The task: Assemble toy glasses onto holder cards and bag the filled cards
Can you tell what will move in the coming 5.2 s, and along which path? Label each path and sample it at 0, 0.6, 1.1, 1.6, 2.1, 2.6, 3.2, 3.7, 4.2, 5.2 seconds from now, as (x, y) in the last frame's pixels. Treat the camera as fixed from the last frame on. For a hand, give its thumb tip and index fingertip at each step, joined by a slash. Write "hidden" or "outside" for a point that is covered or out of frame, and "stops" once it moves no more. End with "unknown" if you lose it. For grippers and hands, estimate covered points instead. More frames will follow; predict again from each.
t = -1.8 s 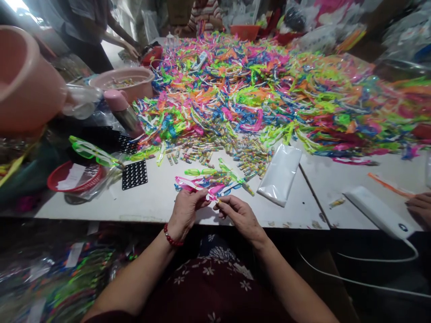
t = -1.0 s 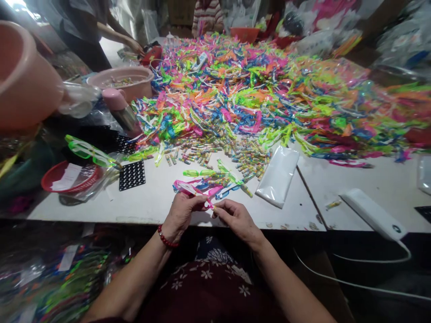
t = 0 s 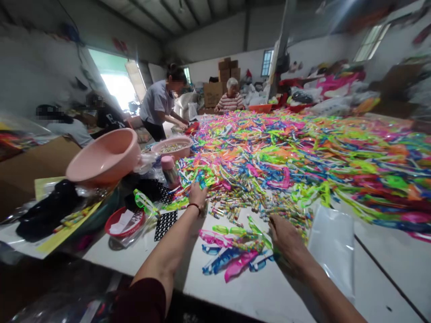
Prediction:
blue toy glasses: (201, 180) (205, 203) (234, 283) (227, 263) (229, 262) (229, 265) (229, 262) (229, 263) (216, 238) hidden
small patterned tube piece: hidden (261, 250) (256, 252) (254, 265) (252, 280) (252, 285) (249, 281) (253, 286) (244, 253) hidden
left hand: (207, 188)/(203, 187) (203, 209)/(201, 204) (236, 280)/(234, 269) (233, 248)/(235, 258) (236, 254)/(231, 255) (239, 259)/(233, 262) (240, 261)/(234, 260) (246, 266)/(240, 272) (234, 243)/(230, 248) (205, 191)/(203, 190)
right hand: (270, 223)/(268, 222) (261, 254)/(255, 247) (249, 256)/(244, 251) unknown

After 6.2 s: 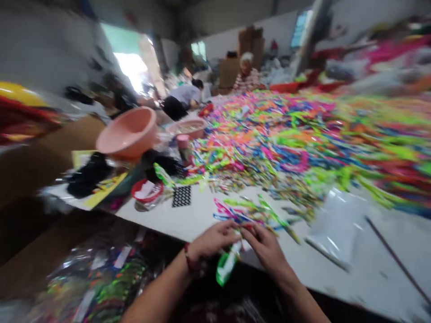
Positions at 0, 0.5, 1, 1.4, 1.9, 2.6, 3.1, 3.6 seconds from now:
green toy glasses: (225, 225) (228, 265) (233, 234) (230, 228) (229, 226) (224, 225) (234, 229) (251, 214)
small patterned tube piece: hidden (256, 241) (256, 252) (252, 244) (254, 246) (247, 247) (256, 251) (279, 236)
right hand: (244, 231)/(242, 229) (258, 242)/(251, 236) (245, 249)/(245, 251) (249, 242)/(246, 241) (250, 248)/(246, 241) (249, 247)/(243, 242) (253, 249)/(246, 247) (273, 236)/(270, 235)

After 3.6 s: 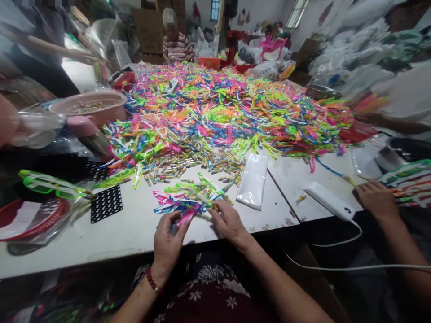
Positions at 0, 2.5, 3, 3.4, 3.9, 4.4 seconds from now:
pink toy glasses: hidden hidden (140, 207) (132, 200) (145, 245) (155, 259)
small blue-tipped tube piece: hidden (188, 223) (190, 221) (190, 223) (184, 248) (188, 260)
left hand: (188, 218)/(182, 212) (140, 160)/(151, 156) (131, 200)/(137, 187) (140, 210)/(134, 212) (153, 239)/(152, 239) (174, 256)/(170, 254)
right hand: (210, 209)/(207, 208) (194, 228)/(187, 214) (193, 227)/(186, 215) (191, 227)/(187, 220) (183, 255)/(180, 242) (187, 267)/(186, 255)

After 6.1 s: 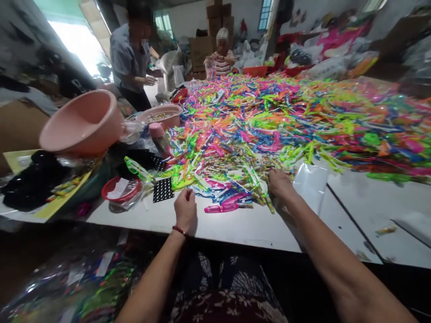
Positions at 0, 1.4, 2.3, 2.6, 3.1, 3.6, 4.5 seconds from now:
green toy glasses: hidden (205, 222) (206, 264) (207, 264) (208, 270) (254, 182) (254, 182)
small patterned tube piece: hidden (225, 234) (234, 242) (235, 246) (238, 256) (267, 205) (267, 205)
left hand: (196, 193)/(197, 194) (209, 211)/(205, 213) (224, 248)/(228, 247) (227, 252)/(231, 251) (233, 258)/(235, 258) (197, 201)/(195, 203) (185, 170)/(187, 170)

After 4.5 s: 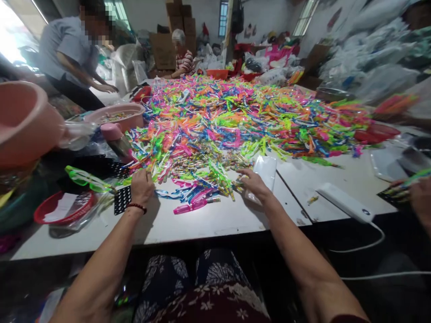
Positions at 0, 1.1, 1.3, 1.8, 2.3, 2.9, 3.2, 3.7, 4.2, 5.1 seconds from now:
yellow-green toy glasses: (148, 167) (178, 260) (178, 262) (181, 263) (180, 266) (219, 179) (219, 179) (219, 179) (219, 179) hidden
blue toy glasses: (169, 194) (169, 194) (169, 194) (169, 194) (169, 194) (169, 194) (169, 194) (173, 197) (163, 213) (179, 217)
small patterned tube piece: hidden (202, 225) (203, 227) (206, 233) (207, 237) hidden hidden hidden hidden hidden
small patterned tube piece: hidden hidden hidden hidden hidden hidden (241, 164) (218, 211) (194, 230) (205, 223)
left hand: (149, 174)/(152, 174) (197, 232)/(196, 239) (198, 235)/(199, 241) (201, 240)/(204, 246) (202, 236)/(203, 245) (156, 195)/(161, 191) (161, 179)/(161, 179) (171, 202)/(169, 197) (171, 201)/(167, 203) (195, 214)/(189, 213)

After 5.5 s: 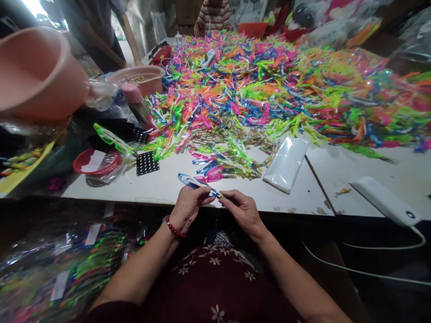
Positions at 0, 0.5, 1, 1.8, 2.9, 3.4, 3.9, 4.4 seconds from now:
blue toy glasses: (198, 186) (190, 173) (206, 166) stops
green toy glasses: hidden hidden (171, 142) (199, 189) (194, 223) (193, 230) (242, 152) (241, 153)
small patterned tube piece: (221, 196) (217, 178) (221, 184) stops
small patterned tube piece: hidden hidden (262, 153) (227, 178) (221, 206) (225, 218) (259, 160) hidden
left hand: (213, 186)/(207, 186) (204, 171)/(200, 173) (175, 153)/(176, 152) (201, 186)/(203, 176) (215, 210)/(213, 215) (219, 223)/(213, 228) (174, 151)/(173, 152) (163, 142)/(163, 144)
right hand: (221, 199)/(219, 193) (244, 175)/(238, 169) (263, 157)/(261, 158) (224, 182)/(221, 171) (224, 207)/(219, 204) (224, 220)/(217, 216) (256, 163)/(254, 157) (267, 151)/(265, 151)

